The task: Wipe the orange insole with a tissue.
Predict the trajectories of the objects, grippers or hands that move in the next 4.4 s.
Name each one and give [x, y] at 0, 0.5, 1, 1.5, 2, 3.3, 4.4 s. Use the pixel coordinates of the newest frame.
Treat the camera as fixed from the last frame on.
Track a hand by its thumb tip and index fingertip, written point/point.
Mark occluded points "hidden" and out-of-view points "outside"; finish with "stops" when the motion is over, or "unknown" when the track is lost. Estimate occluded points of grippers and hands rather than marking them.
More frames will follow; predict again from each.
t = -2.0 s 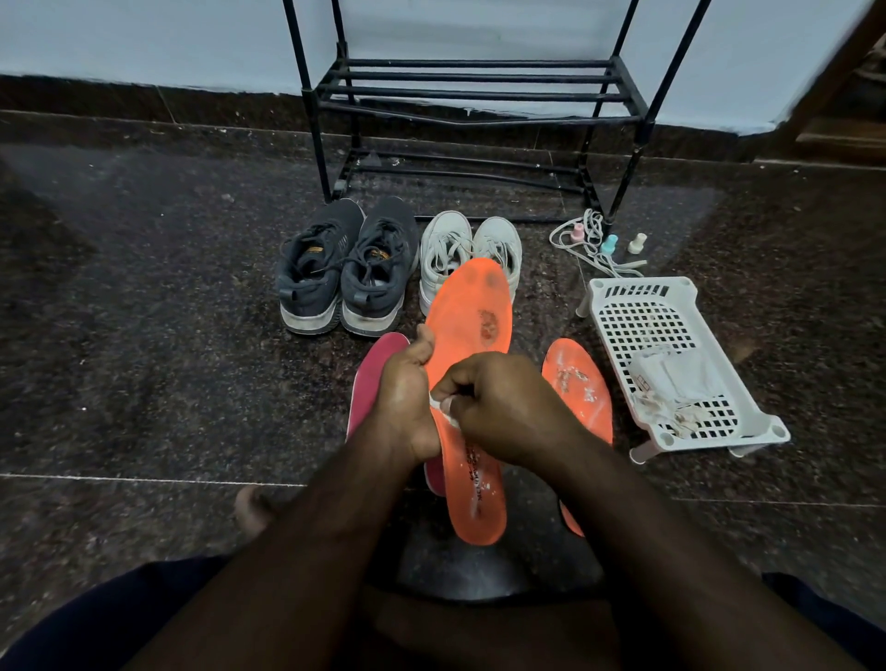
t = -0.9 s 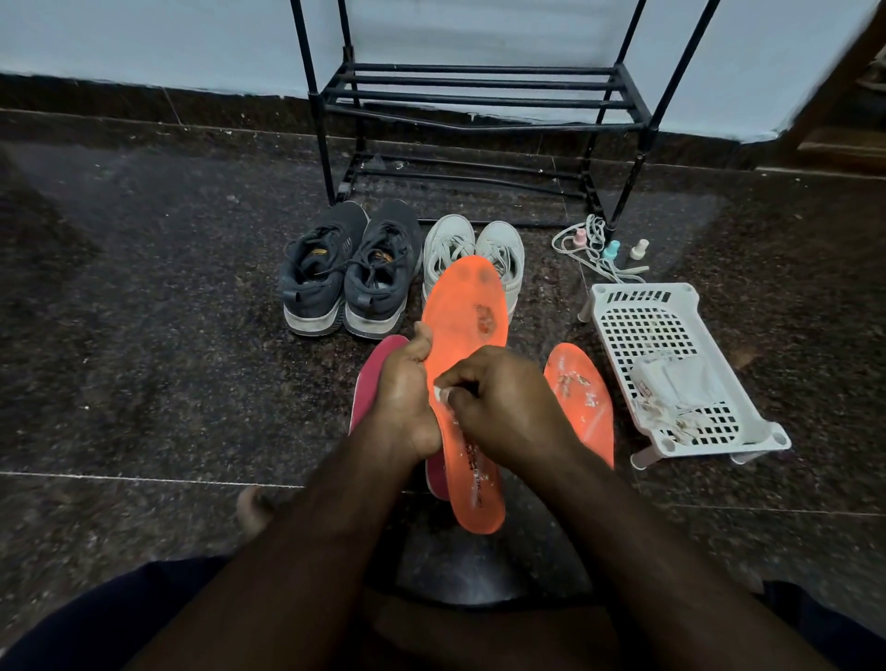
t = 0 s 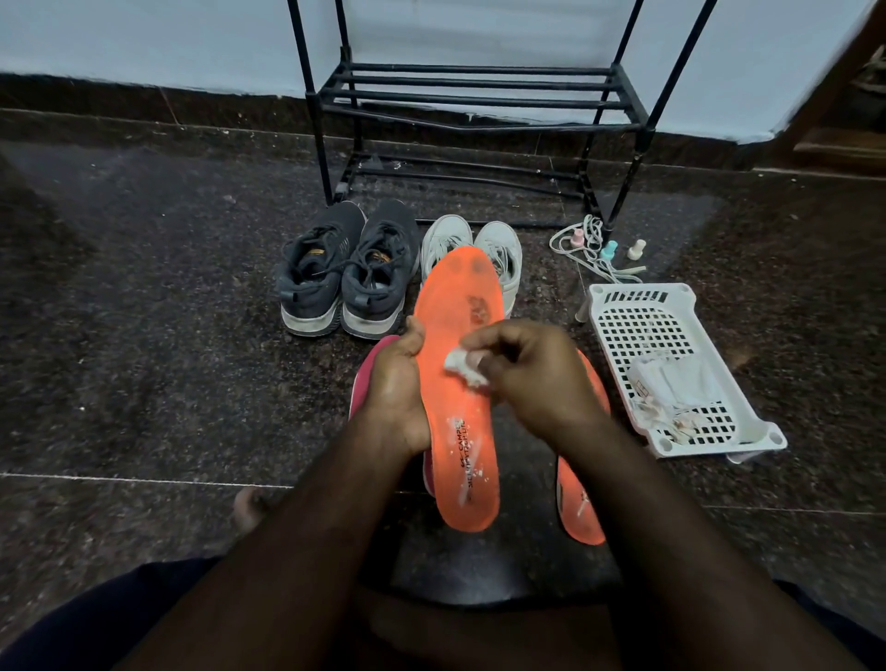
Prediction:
crumpled white tissue: [464, 367] [488, 349] [465, 396] [463, 398] [464, 389] [461, 364] [474, 370]
left hand: [420, 319]/[481, 331] [438, 314]/[492, 331] [461, 301]/[487, 305] [436, 324]/[482, 337] [430, 329]/[479, 343] [448, 339]/[488, 352] [441, 335]/[481, 340]
right hand: [474, 356]/[462, 346] [490, 345]/[488, 328] [464, 393]/[453, 385] [472, 387]/[456, 386] [473, 381]/[456, 375] [472, 369]/[459, 361] [484, 366]/[463, 352]

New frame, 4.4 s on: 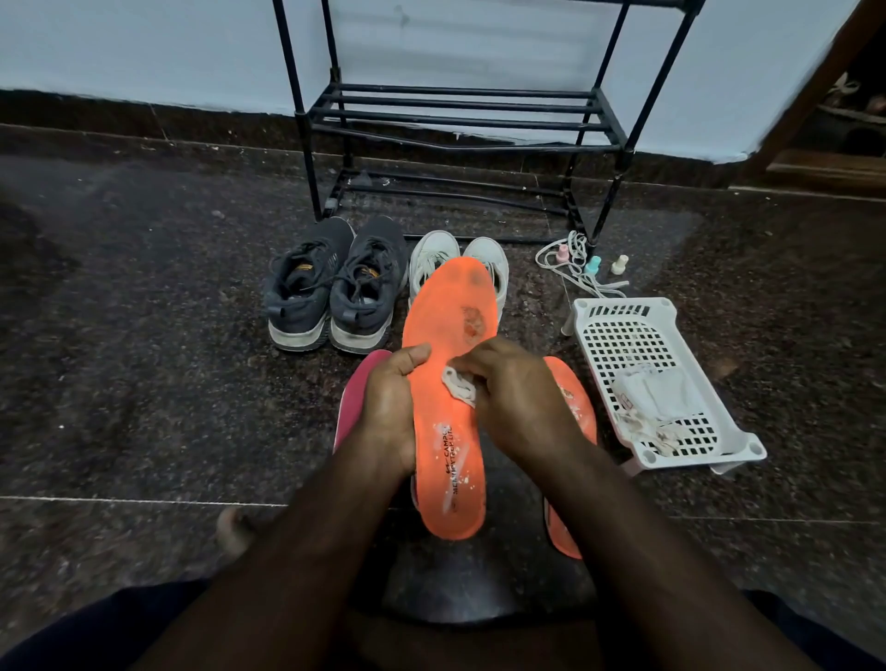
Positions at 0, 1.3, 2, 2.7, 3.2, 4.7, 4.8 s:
orange insole: [446, 392] [427, 380] [445, 366] [437, 359] [432, 359] [424, 353] [425, 355]
crumpled white tissue: [460, 385] [454, 384] [449, 374] [426, 406] [432, 408] [424, 431] [427, 427]
left hand: [428, 350]/[468, 355] [406, 343]/[453, 345] [430, 343]/[476, 352] [417, 342]/[463, 361] [414, 339]/[465, 352] [404, 337]/[447, 355] [404, 336]/[448, 352]
right hand: [470, 381]/[449, 367] [455, 379]/[441, 374] [457, 374]/[438, 366] [431, 403]/[413, 396] [433, 400]/[414, 385] [422, 414]/[402, 406] [430, 407]/[410, 402]

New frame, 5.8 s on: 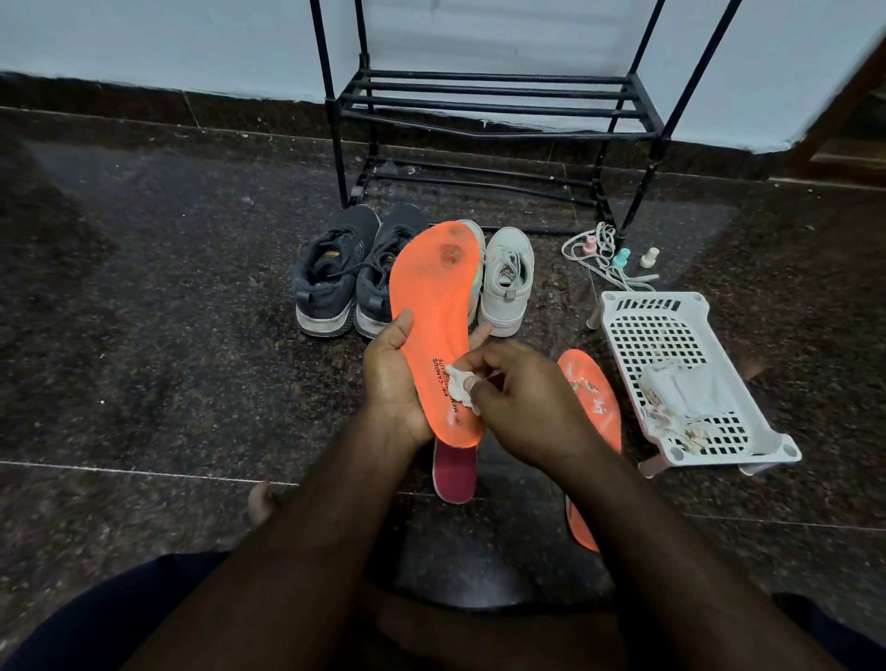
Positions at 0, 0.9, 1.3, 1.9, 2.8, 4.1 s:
orange insole: [438, 329] [473, 345] [450, 336] [442, 327] [429, 329] [444, 328]
crumpled white tissue: [461, 386] [485, 374] [464, 402] [456, 394] [450, 408] [452, 379]
left hand: [413, 312]/[470, 308] [466, 343]/[509, 353] [440, 327]/[491, 323] [431, 322]/[485, 314] [416, 323]/[464, 310] [435, 327]/[484, 314]
right hand: [468, 380]/[452, 362] [494, 362]/[482, 353] [466, 389]/[450, 379] [467, 381]/[457, 377] [458, 402]/[442, 393] [459, 380]/[449, 370]

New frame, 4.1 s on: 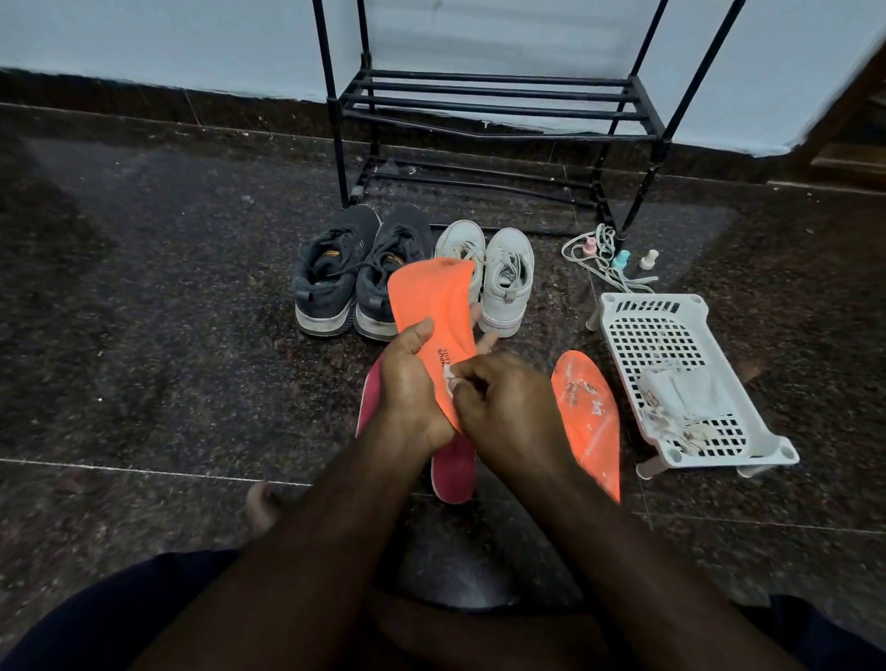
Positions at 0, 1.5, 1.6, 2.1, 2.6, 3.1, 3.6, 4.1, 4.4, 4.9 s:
orange insole: [443, 328] [449, 332] [454, 335] [453, 335] [457, 339] [446, 328] [450, 327] [457, 331] [443, 323] [440, 327]
crumpled white tissue: [451, 379] [457, 385] [461, 393] [462, 395] [463, 396] [491, 359] [500, 347] [470, 377] [456, 404] [454, 395]
left hand: [434, 326]/[483, 314] [440, 331]/[490, 324] [442, 331]/[491, 326] [447, 333]/[495, 329] [448, 340]/[494, 330] [440, 325]/[487, 314] [443, 327]/[490, 321] [448, 328]/[498, 320] [432, 324]/[480, 309] [439, 331]/[485, 317]
right hand: [458, 379]/[449, 369] [456, 383]/[449, 364] [460, 394]/[448, 372] [459, 396]/[453, 380] [464, 394]/[452, 386] [498, 361]/[479, 333] [514, 340]/[505, 323] [481, 374]/[469, 350] [469, 396]/[446, 385] [470, 398]/[457, 390]

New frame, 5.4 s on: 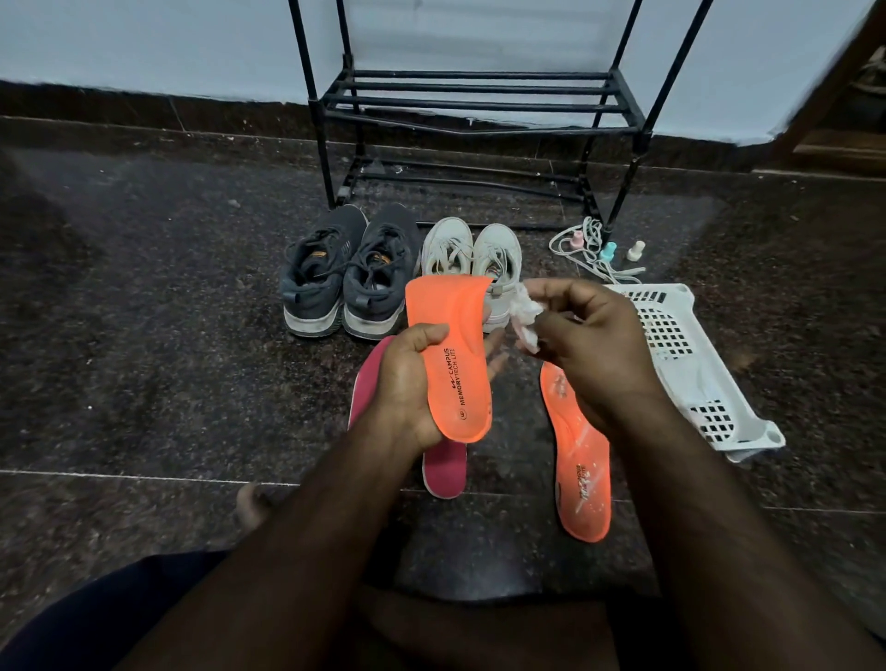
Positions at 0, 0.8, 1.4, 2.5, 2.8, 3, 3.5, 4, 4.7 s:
orange insole: [453, 336] [429, 324] [427, 325] [448, 356] [442, 360] [456, 361] [452, 362] [443, 354] [452, 367]
crumpled white tissue: [514, 311] [431, 389] [523, 315] [466, 370] [467, 380] [481, 349] [443, 405] [438, 425] [443, 379]
left hand: [449, 334]/[482, 318] [409, 312]/[467, 303] [404, 316]/[448, 301] [423, 304]/[493, 340] [443, 298]/[480, 337] [447, 316]/[485, 335] [438, 311]/[460, 307] [437, 277]/[469, 292] [435, 334]/[480, 351]
right hand: [523, 314]/[516, 292] [443, 386]/[427, 377] [524, 320]/[520, 276] [474, 374]/[455, 362] [472, 386]/[452, 377] [485, 353]/[473, 337] [450, 400]/[431, 395] [447, 422]/[435, 415] [453, 379]/[444, 370]

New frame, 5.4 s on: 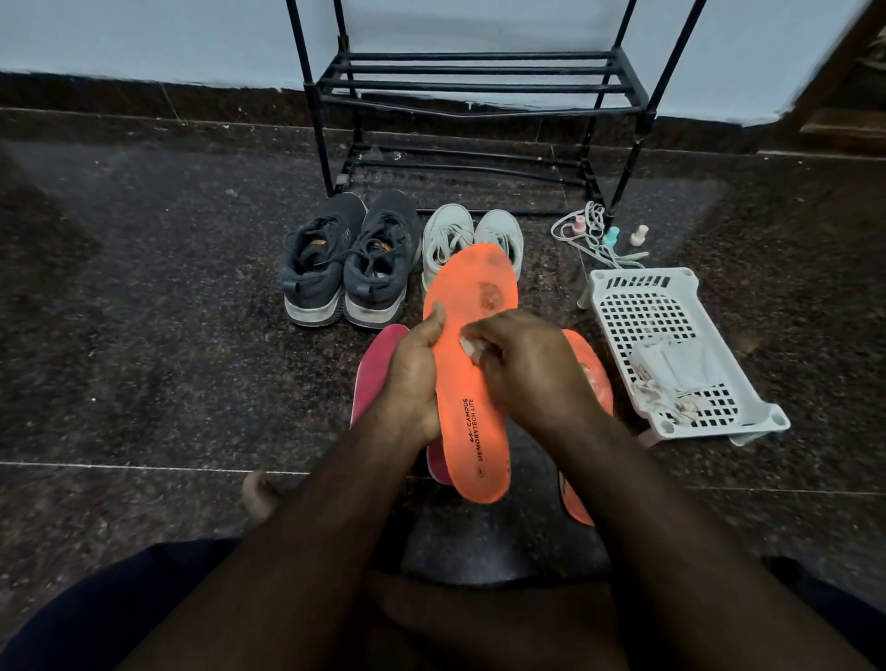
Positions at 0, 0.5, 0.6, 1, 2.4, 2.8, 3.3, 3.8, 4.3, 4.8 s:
orange insole: [468, 369] [465, 364] [469, 365] [466, 383] [466, 386] [437, 350] [447, 310] [413, 301] [415, 301] [411, 307]
crumpled white tissue: [469, 346] [478, 338] [499, 319] hidden [485, 343] [461, 363] [474, 350] [436, 399] [465, 346] [441, 373]
left hand: [440, 310]/[490, 323] [432, 313]/[477, 322] [440, 313]/[487, 324] [436, 309]/[495, 325] [438, 304]/[501, 321] [389, 275]/[449, 282] [422, 294]/[480, 308] [389, 292]/[448, 281] [385, 288]/[447, 278] [384, 296]/[444, 282]
right hand: [480, 354]/[464, 337] [487, 346]/[482, 337] [513, 325]/[508, 311] [460, 360]/[447, 357] [485, 344]/[474, 330] [449, 356]/[450, 348] [472, 348]/[465, 339] [431, 387]/[423, 381] [471, 343]/[456, 313] [443, 388]/[430, 374]

